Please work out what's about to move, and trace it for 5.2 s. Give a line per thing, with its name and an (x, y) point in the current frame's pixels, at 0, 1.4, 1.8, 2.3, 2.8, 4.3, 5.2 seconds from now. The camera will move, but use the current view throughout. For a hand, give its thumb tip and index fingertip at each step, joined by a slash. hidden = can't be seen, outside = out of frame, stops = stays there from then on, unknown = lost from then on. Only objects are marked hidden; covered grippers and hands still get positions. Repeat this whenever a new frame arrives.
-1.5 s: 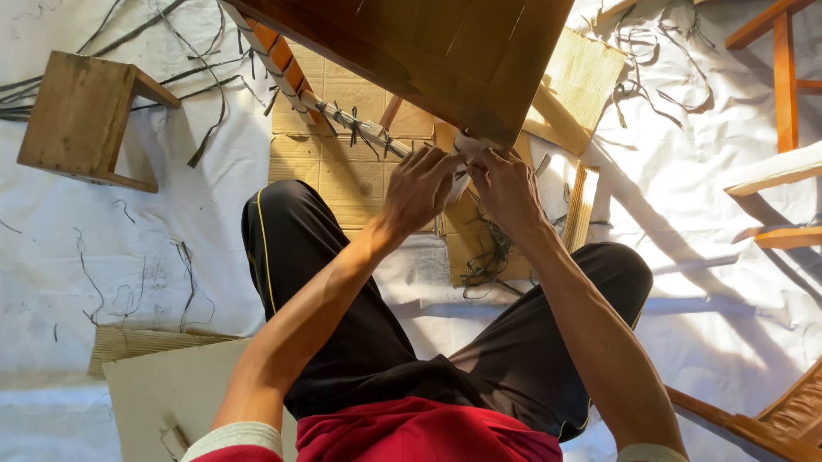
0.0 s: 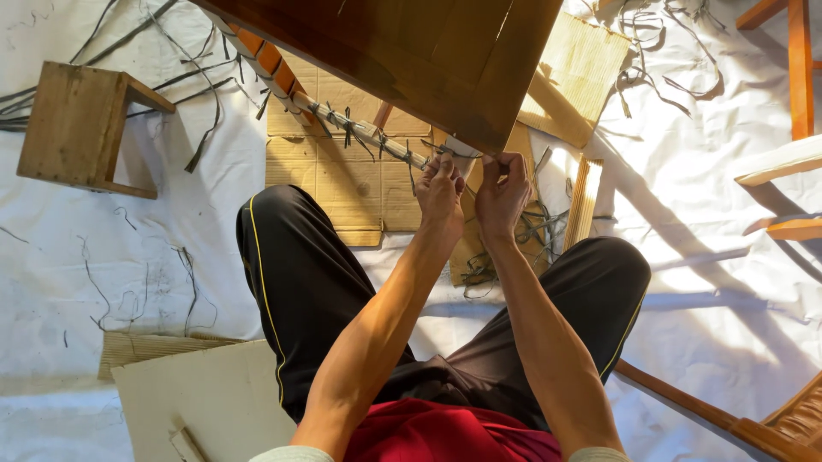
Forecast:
dark gray raffia string: hidden hidden (502, 210) (432, 224) (434, 204) (440, 167) (452, 176)
left hand: (446, 156)/(447, 158) (410, 204)/(412, 202) (411, 218)/(409, 217) (428, 216)/(429, 219) (410, 192)/(413, 196) (426, 193)/(413, 197) (463, 218)/(460, 215)
right hand: (488, 153)/(493, 166) (513, 226)/(512, 222) (492, 217)/(493, 217) (434, 224)/(439, 222) (465, 222)/(462, 233) (490, 187)/(488, 180) (454, 202)/(459, 186)

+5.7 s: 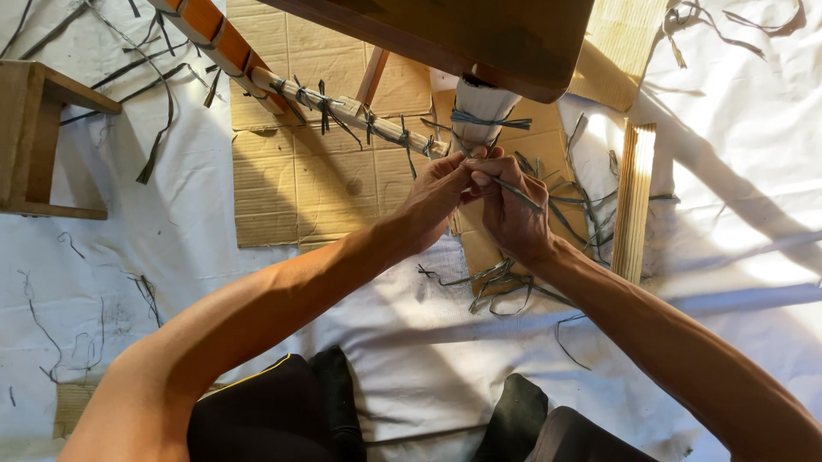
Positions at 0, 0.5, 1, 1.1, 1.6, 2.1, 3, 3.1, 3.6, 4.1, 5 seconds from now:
dark gray raffia string: (495, 180) (488, 181) (442, 121) (446, 121) (476, 168) (481, 159) (486, 146) (485, 148) (476, 146) (481, 155) (481, 142)
left hand: (477, 157)/(496, 157) (441, 138)/(469, 152) (427, 140)/(427, 164) (430, 141)/(431, 165) (476, 152)/(477, 164) (483, 150)/(486, 157) (478, 154)/(484, 148) (480, 155)/(482, 152) (469, 141)/(461, 163) (465, 155)/(458, 170) (456, 155)/(448, 155)
right hand: (476, 171)/(476, 164) (471, 174)/(475, 165) (533, 146)/(528, 144) (526, 153)/(523, 157) (479, 184)/(479, 193) (481, 178)/(472, 175) (501, 136)/(500, 148) (495, 133)/(492, 144) (485, 153)/(468, 158) (503, 150)/(497, 156) (536, 136)/(528, 144)

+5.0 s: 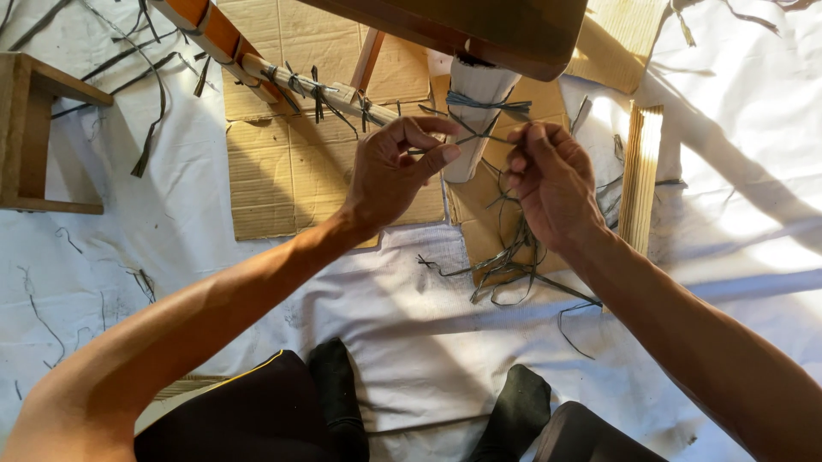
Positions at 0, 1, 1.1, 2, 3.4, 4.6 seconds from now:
dark gray raffia string: (479, 135) (475, 122) (475, 122) (477, 116) (483, 123) (478, 117)
left hand: (453, 150)/(444, 149) (447, 130)/(429, 138) (447, 129)/(429, 137) (478, 124)/(482, 129) (476, 126)/(469, 128) (440, 123)/(431, 111)
right hand: (537, 127)/(529, 136) (499, 126)/(516, 111) (501, 122)/(509, 125) (510, 112)/(507, 124) (501, 129)/(488, 136) (562, 107)/(556, 117)

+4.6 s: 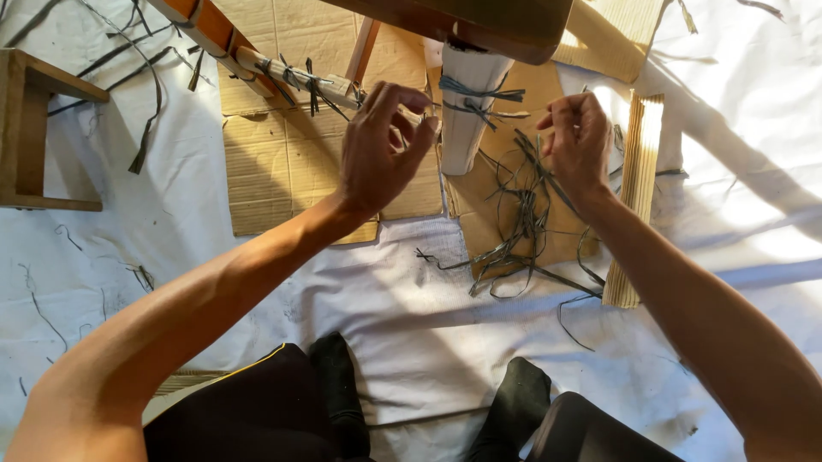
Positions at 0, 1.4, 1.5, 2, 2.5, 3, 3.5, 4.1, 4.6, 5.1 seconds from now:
thin dark raffia string: hidden (433, 104) (432, 97) (431, 137) (446, 140) (439, 147) (459, 149) (458, 145) (471, 139) (463, 133)
left hand: (434, 120)/(424, 108) (439, 97)/(435, 96) (429, 98)/(426, 102) (421, 146)/(413, 151) (433, 160)/(422, 165) (449, 169)/(443, 169) (456, 163)/(454, 159) (456, 137)/(457, 167) (454, 136)/(450, 143) (435, 130)/(431, 135)
right hand: (559, 100)/(553, 110) (495, 98)/(486, 100) (508, 100)/(497, 107) (483, 182)/(484, 170) (468, 159)/(467, 147) (457, 157)/(451, 138) (460, 163)/(460, 153) (467, 159)/(470, 152) (491, 141)/(498, 142) (500, 120)/(505, 130)

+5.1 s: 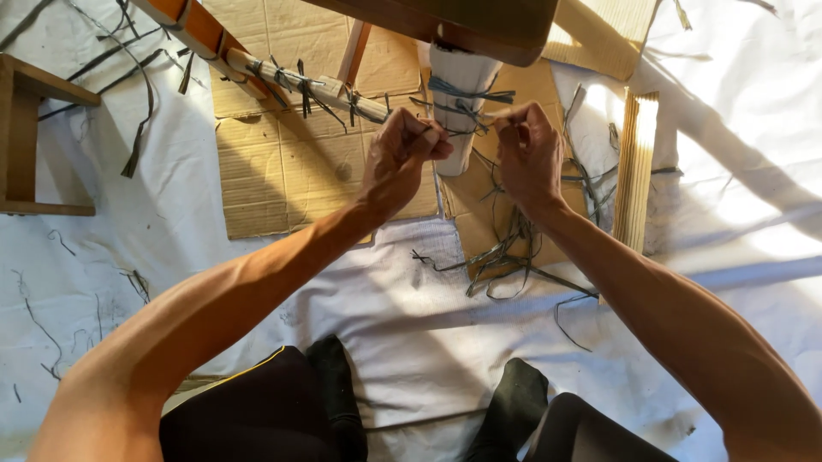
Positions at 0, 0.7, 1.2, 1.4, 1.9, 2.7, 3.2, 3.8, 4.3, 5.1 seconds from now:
thin dark raffia string: (462, 132) (463, 128) (467, 124) (473, 127) (468, 139) (472, 129) (473, 126) (472, 126) (472, 125) (480, 130)
left hand: (435, 129)/(430, 134) (440, 129)/(432, 135) (456, 130)/(458, 133) (464, 128)/(465, 135) (466, 126)/(471, 140) (461, 129)/(461, 137) (462, 135)/(453, 135) (468, 138)/(457, 137) (459, 131)/(449, 132) (465, 131)/(456, 133)
right hand: (500, 120)/(504, 130) (479, 132)/(488, 133) (480, 122)/(483, 131) (484, 124)/(479, 133) (464, 151)/(456, 163) (473, 139)/(466, 143) (479, 128)/(472, 141) (480, 128)/(470, 143) (490, 119)/(478, 130) (503, 125)/(490, 140)

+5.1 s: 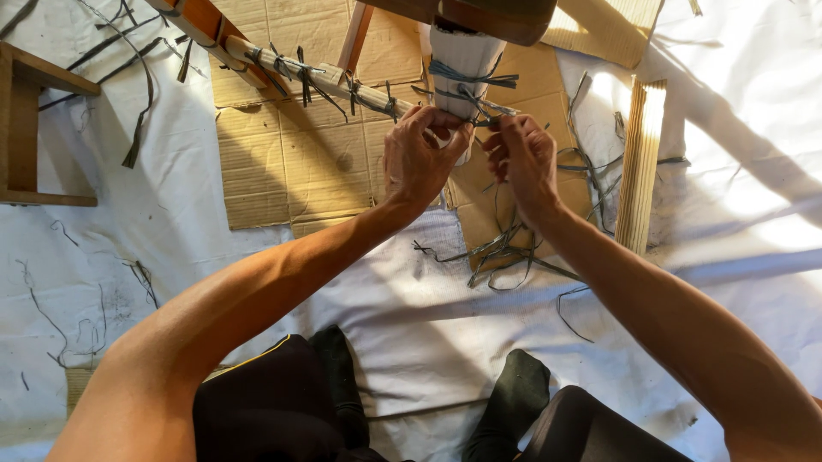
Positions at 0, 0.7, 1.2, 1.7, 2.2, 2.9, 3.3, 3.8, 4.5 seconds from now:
thin dark raffia string: hidden hidden (572, 149) (574, 148) (496, 100) (425, 139) (435, 141) (450, 151) (455, 150)
left hand: (468, 125)/(458, 127) (401, 157)/(395, 159) (396, 157)/(390, 157) (398, 154)/(394, 154) (429, 93)/(435, 59) (416, 127)/(406, 139) (427, 153)/(419, 155) (429, 159)/(420, 166) (454, 164)/(449, 162)
right hand: (506, 119)/(493, 134) (502, 188)/(495, 173) (582, 153)/(576, 136) (575, 138)/(578, 144) (488, 111)/(496, 87) (493, 151)/(496, 148) (480, 168)/(476, 152) (464, 172)/(464, 159) (455, 167)/(451, 149)

